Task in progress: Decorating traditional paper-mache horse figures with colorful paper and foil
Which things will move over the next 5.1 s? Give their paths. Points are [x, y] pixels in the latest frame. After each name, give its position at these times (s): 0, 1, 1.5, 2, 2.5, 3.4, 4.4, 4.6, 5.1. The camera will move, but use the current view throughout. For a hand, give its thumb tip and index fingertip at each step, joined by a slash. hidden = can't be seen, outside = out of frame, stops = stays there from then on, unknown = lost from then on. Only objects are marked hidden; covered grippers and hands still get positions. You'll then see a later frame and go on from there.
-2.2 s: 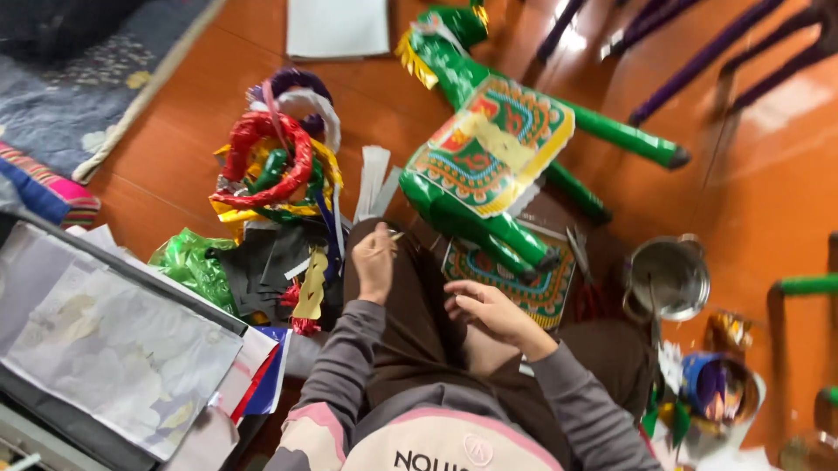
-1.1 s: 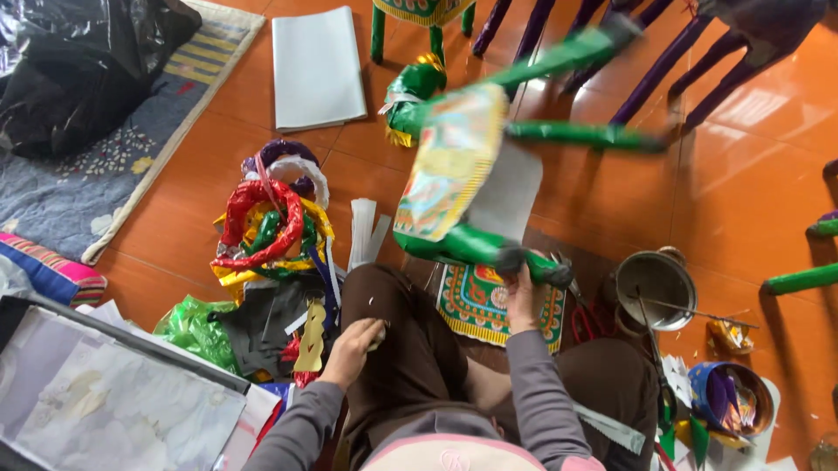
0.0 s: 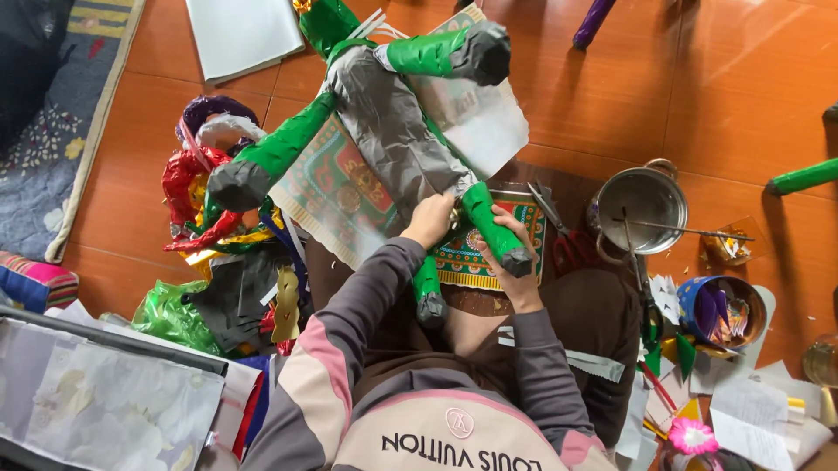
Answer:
green paper-mache horse with patterned saddle: [397, 131] [395, 133] [390, 127] [339, 109] [322, 119] stops
left hand: [445, 209]/[446, 201] [438, 204]/[438, 203] [422, 212]/[428, 207] [360, 309]/[357, 302] [443, 312]/[442, 309] [451, 299]/[452, 298] [454, 298]/[456, 299] [454, 298]/[456, 300] [443, 273]/[444, 270]
right hand: [480, 243]/[496, 219] [473, 241]/[489, 219] [459, 236]/[478, 213] [344, 209]/[347, 182] [433, 250]/[435, 234] [656, 368]/[661, 374] outside [642, 470]/outside outside

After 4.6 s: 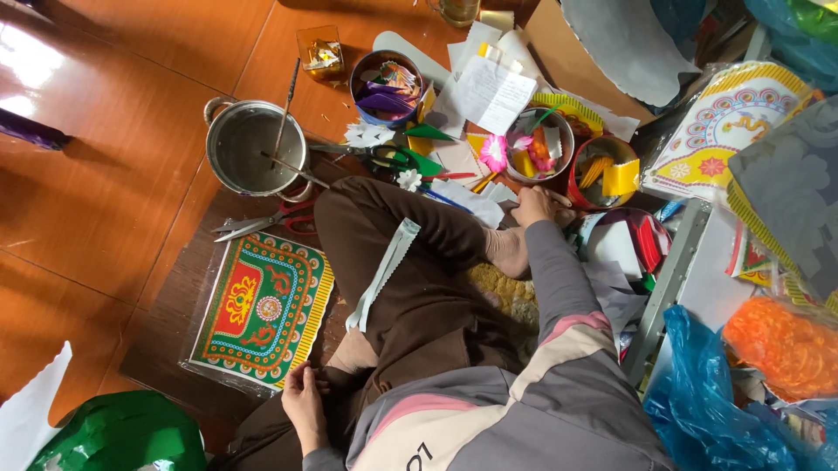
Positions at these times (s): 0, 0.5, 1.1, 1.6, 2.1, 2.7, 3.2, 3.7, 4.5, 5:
bunch of green and white paper offcuts: hidden hidden hidden hidden [525, 236] [525, 236] [517, 233] [513, 193] [500, 229] [505, 240]
left hand: [306, 368]/[310, 364] [285, 366]/[285, 360] [310, 361]/[309, 361] [295, 356]/[295, 350] [299, 364]/[298, 358] stops
right hand: [511, 208]/[520, 203] [513, 207]/[521, 194] [486, 218]/[501, 218] [467, 254]/[486, 227] [526, 215]/[526, 212] [569, 219]/[566, 213] [520, 240]/[550, 219] [549, 225]/[549, 202] [519, 227]/[530, 216] [534, 239]/[544, 216]

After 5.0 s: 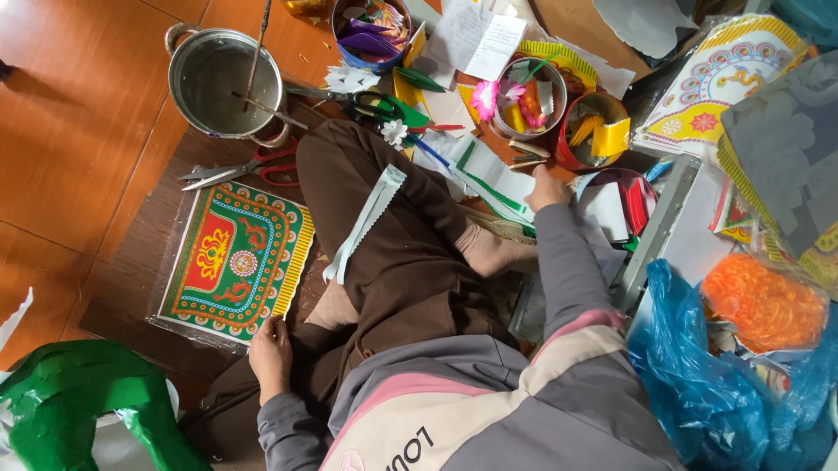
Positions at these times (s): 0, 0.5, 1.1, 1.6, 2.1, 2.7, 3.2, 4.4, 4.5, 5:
green foil piece with white back: hidden hidden [476, 158] [353, 123] [236, 316] [224, 312] [242, 282] [249, 277] [255, 277] [244, 287]
wooden glue stick: [271, 111] [271, 111] [271, 111] [271, 111] [227, 121] [238, 146] [235, 298] [259, 303] [204, 321] [198, 307]
pale blue-white paper strip: [508, 179] [525, 180] [492, 169] stops
left hand: [279, 323]/[282, 319] [280, 324]/[281, 319] [278, 325]/[277, 320] [267, 310]/[245, 289] [263, 323]/[250, 312] [237, 316]/[233, 312] [264, 292]/[259, 289] [266, 292]/[273, 294] [271, 292]/[274, 295] [266, 302]/[269, 300]
right hand: [524, 199]/[535, 176] [547, 165]/[549, 163] [465, 163]/[483, 168] [355, 191]/[348, 187] [223, 185]/[223, 186] [245, 174]/[249, 153] [265, 294]/[242, 296] [277, 316]/[265, 306] [245, 327]/[216, 317] [252, 305]/[208, 302]

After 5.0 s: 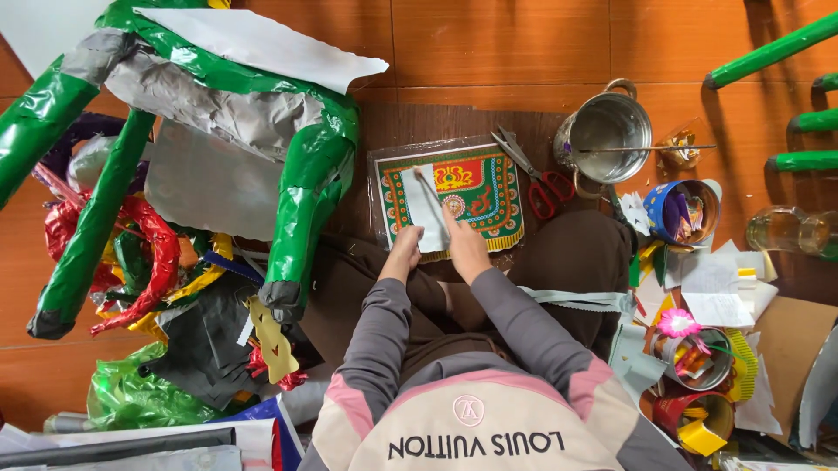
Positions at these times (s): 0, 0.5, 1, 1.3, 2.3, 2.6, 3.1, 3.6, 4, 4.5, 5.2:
green paper-mache horse with patterned saddle: [229, 94] [229, 94] [229, 94] [229, 94] [229, 94] [229, 94] [236, 88] outside outside outside [470, 47]
green foil piece with white back: [424, 208] [423, 209] [424, 208] [425, 208] [468, 207] [477, 236] [509, 297] [546, 336] [600, 403] [640, 380] [529, 126]
wooden glue stick: [433, 199] [438, 200] [429, 209] [436, 203] [645, 174] [648, 213] stops
left hand: [425, 234]/[416, 231] [423, 235]/[416, 230] [425, 233]/[417, 229] [425, 227]/[421, 224] [456, 215]/[456, 207] [465, 242]/[467, 242] [301, 231]/[296, 230] [367, 284]/[306, 199] [564, 241]/[540, 204] [632, 201]/[570, 154] [584, 272]/[534, 211]
right hand: [458, 240]/[446, 207] [461, 241]/[451, 209] [457, 239]/[439, 217] [463, 237]/[455, 216] [642, 201]/[640, 189] [502, 270]/[484, 271] [538, 280]/[534, 279] [578, 330]/[572, 325] [651, 388]/[640, 385] [723, 351]/[705, 342] [547, 102]/[563, 97]

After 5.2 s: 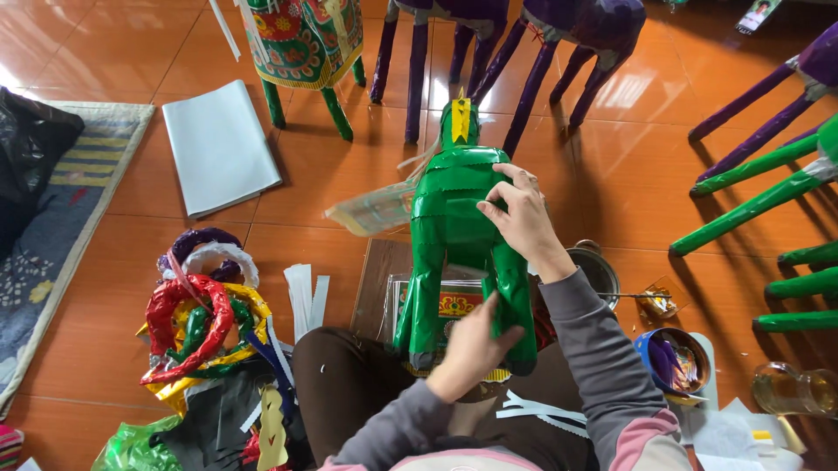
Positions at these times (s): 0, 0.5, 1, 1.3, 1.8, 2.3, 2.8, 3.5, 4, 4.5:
left hand: [522, 328]/[488, 285] [463, 229]/[463, 195] [465, 257]/[463, 194] [463, 249]/[459, 188] [447, 272]/[420, 226] [442, 290]/[440, 289] [448, 297]/[443, 298] [453, 297]/[448, 295] [460, 298]/[453, 292] [460, 299]/[452, 291]
right hand: [479, 205]/[490, 204] [484, 205]/[501, 200] [474, 270]/[465, 254] [469, 261]/[468, 239] [469, 236]/[467, 232] [464, 223]/[464, 230] [464, 213]/[468, 212] [474, 228]/[472, 234] [475, 226]/[474, 230] [488, 238]/[479, 231]

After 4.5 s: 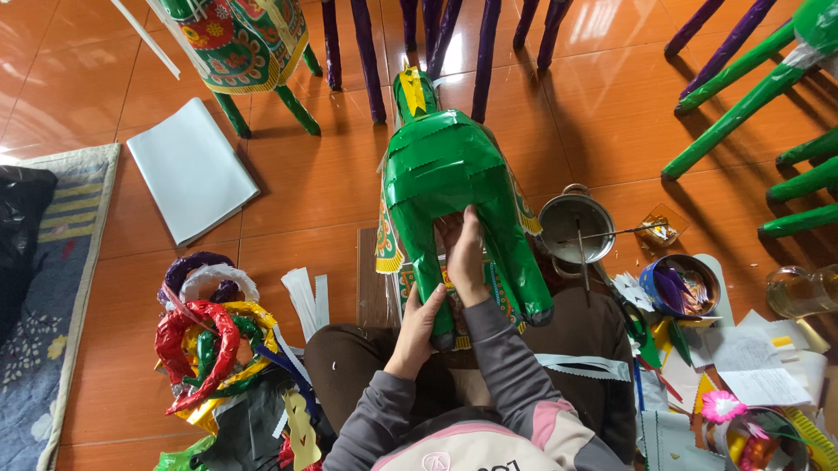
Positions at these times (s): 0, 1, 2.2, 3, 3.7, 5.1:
green paper-mache horse with patterned saddle: [445, 165] [445, 168] [445, 166] [426, 150] [422, 149] [406, 163]
left hand: [449, 282]/[442, 274] [454, 285]/[445, 277] [449, 285]/[441, 276] [429, 270]/[428, 271] [415, 264]/[415, 267] [406, 275]/[370, 258]
right hand: [470, 212]/[460, 206] [431, 216]/[439, 202] [450, 205]/[458, 204] [418, 174]/[427, 163] [404, 184]/[416, 169] [421, 165]/[419, 145]

